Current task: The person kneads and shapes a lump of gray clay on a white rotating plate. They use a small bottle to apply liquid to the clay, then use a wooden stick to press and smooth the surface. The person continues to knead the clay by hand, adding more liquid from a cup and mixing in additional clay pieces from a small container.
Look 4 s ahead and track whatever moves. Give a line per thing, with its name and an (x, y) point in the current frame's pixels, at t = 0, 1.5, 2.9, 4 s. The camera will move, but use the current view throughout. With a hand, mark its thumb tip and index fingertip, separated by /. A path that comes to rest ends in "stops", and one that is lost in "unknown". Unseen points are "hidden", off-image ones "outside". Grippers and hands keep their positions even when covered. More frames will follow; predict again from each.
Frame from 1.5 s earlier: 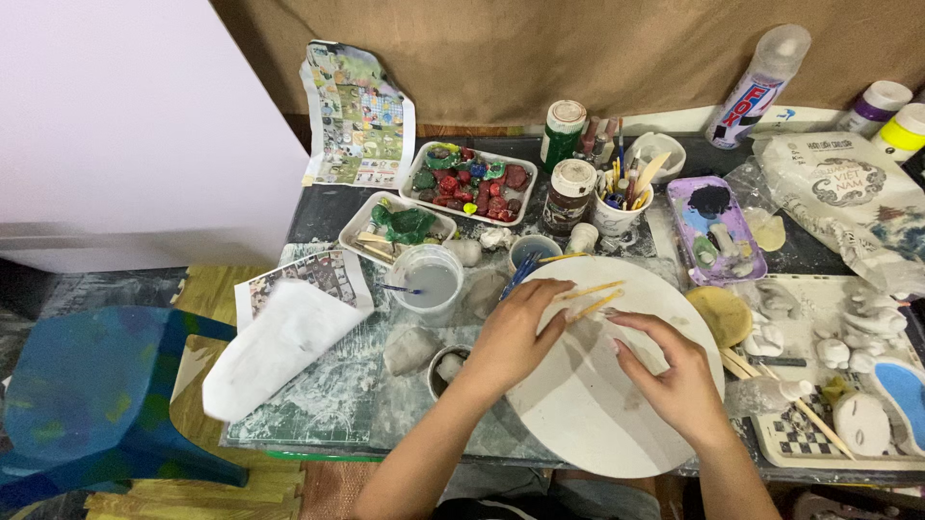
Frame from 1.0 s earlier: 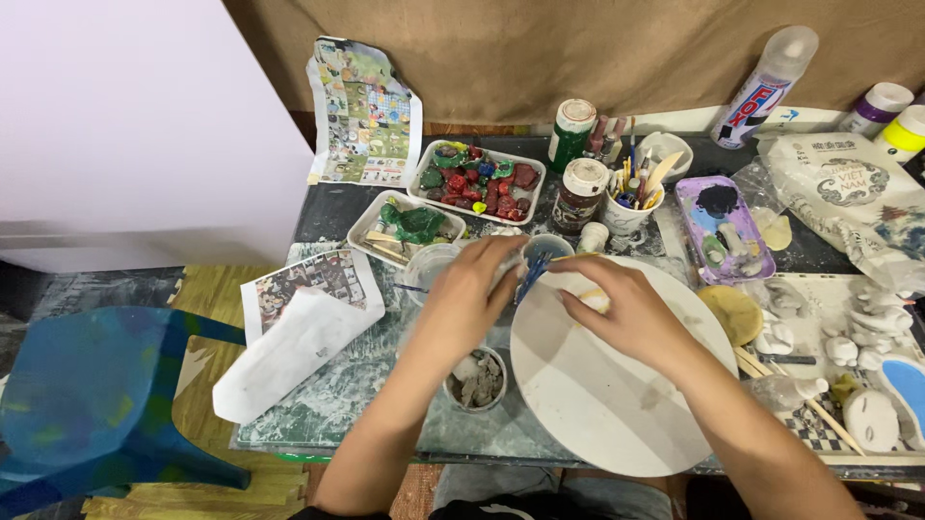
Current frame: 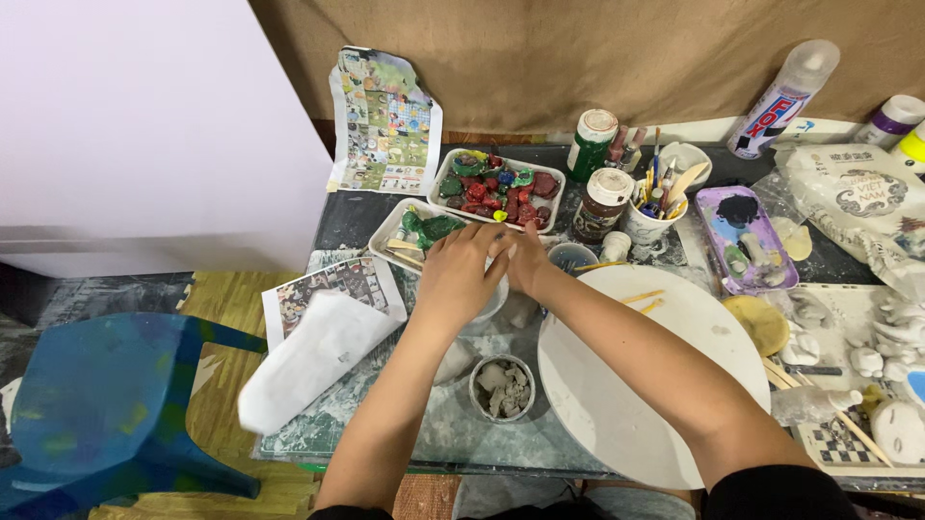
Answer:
gray clay lump: hidden (758, 388) (743, 375) (691, 361)
pair of thin yellow sculpting tools: (645, 300) (676, 304) (728, 295) (764, 331)
left hand: (504, 256)/(501, 231) (644, 331)/(640, 296) (685, 296)/(708, 292) (662, 343)/(647, 335)
right hand: (494, 265)/(490, 253) (724, 407)/(715, 380) (715, 357)/(704, 360) (655, 382)/(683, 340)

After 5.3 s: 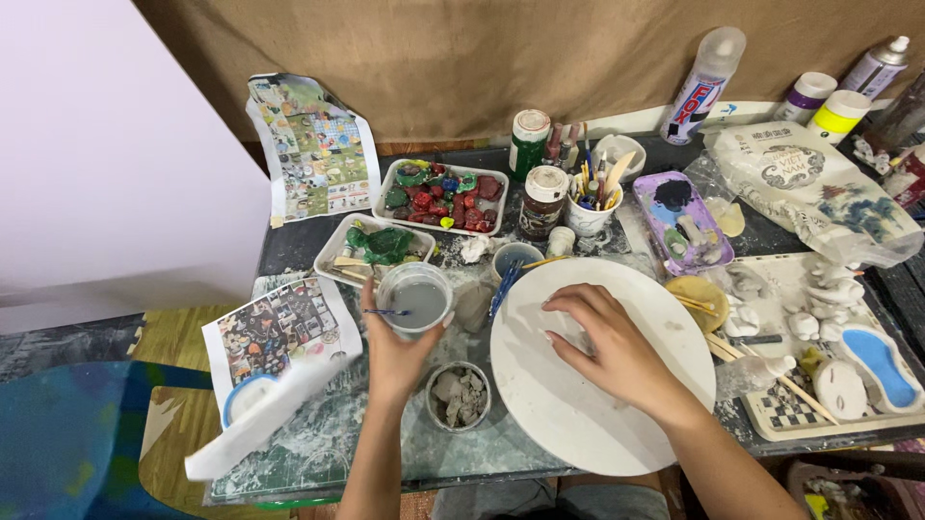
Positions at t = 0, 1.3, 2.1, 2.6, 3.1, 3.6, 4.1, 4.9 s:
small clear spray bottle: (746, 374) (750, 374) (680, 372) (689, 387) (689, 385) (665, 371) (663, 370) (658, 400)
white spray nozzle cap with tube: (781, 365) (780, 360) (709, 333) (711, 342) (661, 341) (634, 335) (630, 337) (668, 333)
left hand: (443, 324)/(368, 279) (571, 356)/(550, 303) (682, 396)/(660, 341) (685, 418)/(661, 348) (593, 386)/(570, 318) (599, 377)/(593, 331) (600, 377)/(592, 330) (683, 437)/(638, 345)
right hand: (552, 341)/(548, 311) (745, 380)/(772, 361) (696, 354)/(711, 331) (664, 395)/(674, 335) (671, 399)/(661, 313) (650, 379)/(618, 321) (650, 380)/(614, 325) (660, 363)/(662, 311)

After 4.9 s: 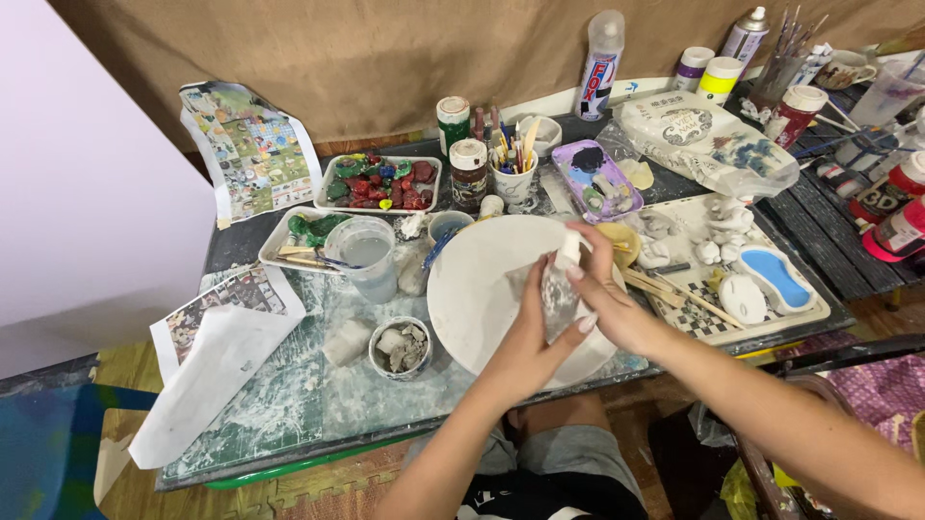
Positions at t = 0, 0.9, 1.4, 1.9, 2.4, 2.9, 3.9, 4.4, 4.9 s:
small clear spray bottle: (559, 296) (534, 334) (531, 307) (528, 297) (484, 274) (487, 273) (491, 273) (502, 271) (501, 271)
white spray nozzle cap with tube: (569, 250) (581, 308) (583, 277) (611, 264) (656, 231) (666, 228) (643, 244) (651, 228) (667, 231)
left hand: (585, 326)/(542, 259) (557, 350)/(565, 343) (543, 334)/(548, 325) (542, 324)/(544, 280) (491, 294)/(488, 257) (484, 294)/(484, 256) (496, 297)/(492, 254) stops
right hand: (566, 275)/(562, 232) (573, 306)/(582, 298) (577, 297)/(565, 277) (615, 284)/(603, 260) (655, 250)/(653, 224) (663, 246)/(662, 221) (647, 263)/(639, 236) (650, 246)/(646, 219) (666, 251)/(663, 223)

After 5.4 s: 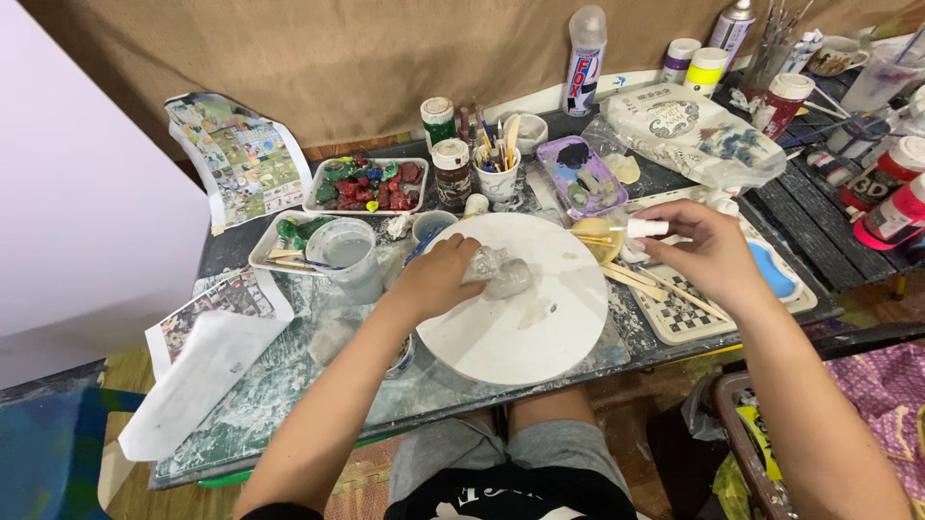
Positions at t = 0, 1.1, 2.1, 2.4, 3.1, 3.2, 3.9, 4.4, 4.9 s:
gray clay lump: (509, 279) (509, 279) (509, 279) (523, 278) (518, 284) (519, 286) (482, 282) (490, 274) (523, 272)
small clear spray bottle: (478, 266) (532, 296) (625, 289) (666, 290) (653, 298) (651, 299) (639, 307) stops
white spray nozzle cap with tube: (646, 228) (566, 280) (667, 269) (695, 260) (665, 274) (661, 276) (635, 288) stops
left hand: (482, 288)/(475, 248) (539, 322)/(528, 278) (629, 323)/(610, 264) (520, 286)/(525, 247) (520, 307)/(516, 269) (519, 308)/(517, 268) (465, 300)/(464, 253) (465, 278)/(464, 250) (450, 273)/(458, 254)
right hand: (643, 245)/(642, 221) (567, 274)/(568, 279) (655, 277)/(651, 272) (683, 269)/(693, 253) (614, 300)/(635, 250) (611, 291)/(632, 242) (491, 303)/(478, 276) (501, 292)/(488, 260) (522, 290)/(517, 251)

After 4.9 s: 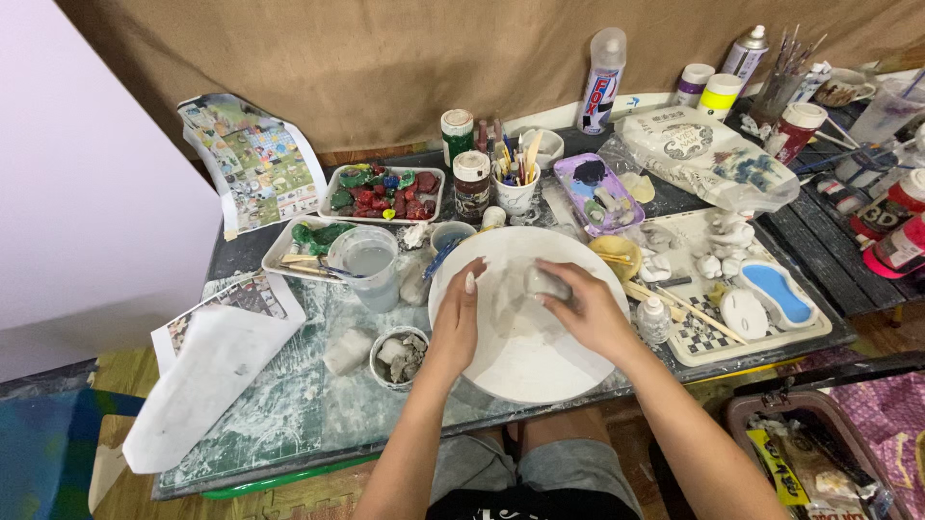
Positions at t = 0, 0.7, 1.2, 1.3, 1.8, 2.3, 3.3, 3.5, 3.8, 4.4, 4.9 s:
gray clay lump: (546, 285) (543, 279) (537, 291) (537, 291) (540, 289) (535, 288) (518, 287) stops
left hand: (472, 282)/(478, 264) (541, 270)/(529, 285) (525, 267)/(525, 296) (526, 267)/(524, 297) (533, 279)/(522, 284) (515, 269)/(517, 292) (498, 296)/(502, 273) (504, 293)/(503, 271) (505, 289)/(504, 272) (505, 285)/(507, 265) (514, 298)/(510, 273)
right hand: (541, 302)/(538, 263) (561, 250)/(551, 275) (550, 258)/(539, 275) (550, 260)/(538, 273) (551, 262)/(531, 278) (552, 263)/(537, 291) (529, 308)/(527, 273) (531, 319)/(526, 269) (530, 314)/(531, 280) (536, 285)/(531, 272) (536, 292)/(537, 272)

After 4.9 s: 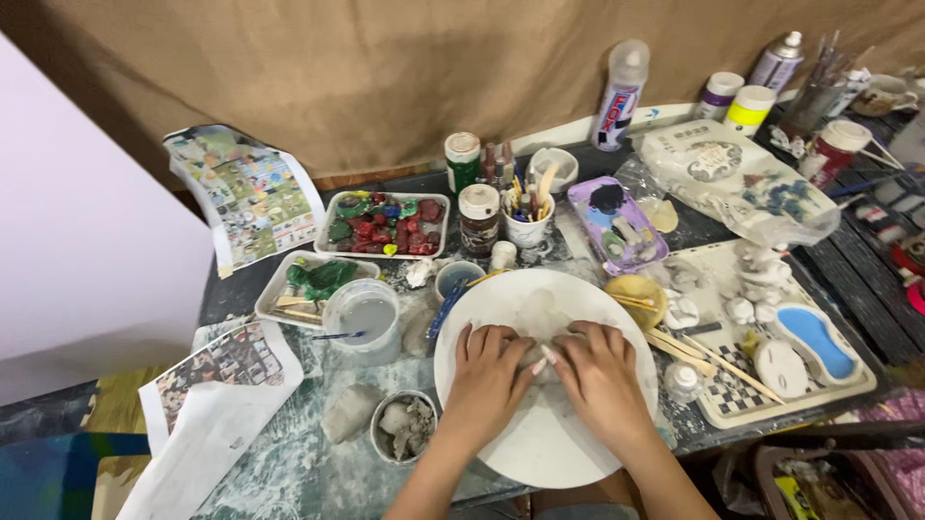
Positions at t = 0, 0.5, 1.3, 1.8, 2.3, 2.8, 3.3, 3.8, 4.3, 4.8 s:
flat wooden sculpting stick: (678, 345) (678, 345) (687, 347) (690, 284) (601, 348) (575, 340) (578, 341) (581, 345) (585, 348) (592, 340)
left hand: (532, 373)/(527, 342) (542, 384)/(524, 355) (540, 385)/(525, 350) (542, 392)/(531, 346) (526, 370)/(538, 340) (537, 355)/(536, 327) stops
right hand: (557, 363)/(558, 339) (736, 355)/(741, 334) (736, 361)/(730, 348) (687, 334)/(693, 297) (641, 312)/(615, 304) (587, 329)/(576, 358) (625, 302)/(600, 343) (616, 377)/(595, 381) (667, 332)/(617, 352) (673, 300)/(631, 325)

